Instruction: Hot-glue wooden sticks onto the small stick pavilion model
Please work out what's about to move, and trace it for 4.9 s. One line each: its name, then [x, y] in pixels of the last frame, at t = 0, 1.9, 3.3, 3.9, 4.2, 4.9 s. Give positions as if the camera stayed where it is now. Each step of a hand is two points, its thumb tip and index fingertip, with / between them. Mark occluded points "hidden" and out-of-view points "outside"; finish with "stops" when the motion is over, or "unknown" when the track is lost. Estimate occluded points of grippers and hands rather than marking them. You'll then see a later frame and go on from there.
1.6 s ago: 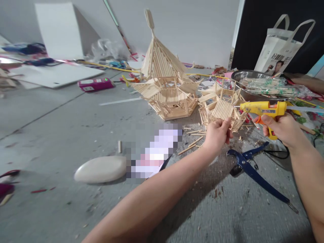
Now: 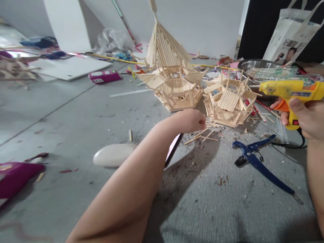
yellow hot glue gun: [293, 92] hidden [301, 110] stops
short wooden stick: hidden hidden [247, 110] [207, 78] [204, 81] [194, 73]
left hand: [202, 128]/[202, 131] [247, 173]/[241, 175] [245, 115]/[242, 126] [213, 86]/[216, 101] [207, 86]/[209, 98] [197, 79]/[200, 90]

